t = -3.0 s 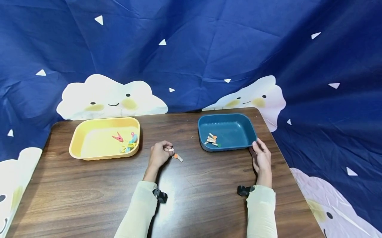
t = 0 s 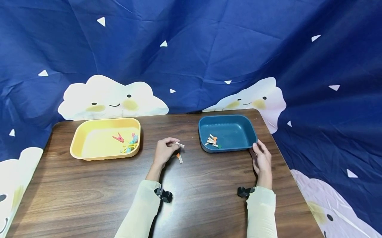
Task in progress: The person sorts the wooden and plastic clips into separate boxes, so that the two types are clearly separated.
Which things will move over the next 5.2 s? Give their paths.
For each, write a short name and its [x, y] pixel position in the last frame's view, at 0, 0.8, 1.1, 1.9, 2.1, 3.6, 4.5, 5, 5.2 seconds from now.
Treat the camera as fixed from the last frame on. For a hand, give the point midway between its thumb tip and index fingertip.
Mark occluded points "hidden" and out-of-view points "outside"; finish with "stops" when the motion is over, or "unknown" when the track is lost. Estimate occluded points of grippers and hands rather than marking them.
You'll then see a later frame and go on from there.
small pale wooden clip: [180, 145] [188, 144] [192, 143] [200, 143] [201, 143] [208, 144] [212, 147] stops
left hand: [184, 144] [192, 142] [195, 141] [204, 141] [204, 140] [210, 142] [204, 141] [195, 141] [191, 142]

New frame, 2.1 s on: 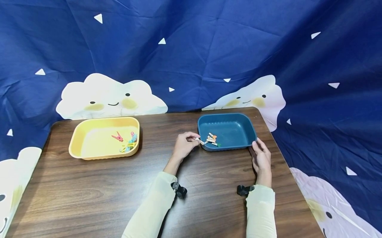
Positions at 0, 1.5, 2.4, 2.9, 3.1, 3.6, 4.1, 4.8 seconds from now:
small pale wooden clip: [201, 141] [207, 143] [211, 146] stops
left hand: [204, 139] [209, 140] [204, 140] [194, 140] [190, 140] [185, 145] [186, 150] [185, 155]

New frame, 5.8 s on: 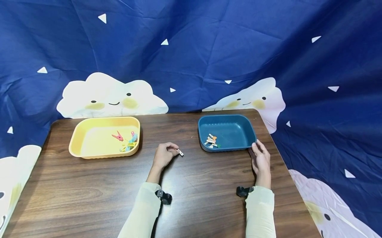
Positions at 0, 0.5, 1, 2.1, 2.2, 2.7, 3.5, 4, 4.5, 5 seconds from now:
wooden clip with orange decoration: [180, 152] [180, 150] [180, 149] [183, 145] [184, 144] [186, 142] [197, 141] [203, 141] [206, 140] [206, 139]
left hand: [183, 150] [183, 148] [183, 148] [186, 145] [187, 144] [190, 142] [200, 141] [205, 141] stops

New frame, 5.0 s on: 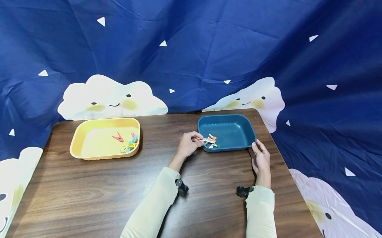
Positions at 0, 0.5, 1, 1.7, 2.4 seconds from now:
left hand: [208, 140] [209, 140] [208, 141] [202, 141] [184, 139]

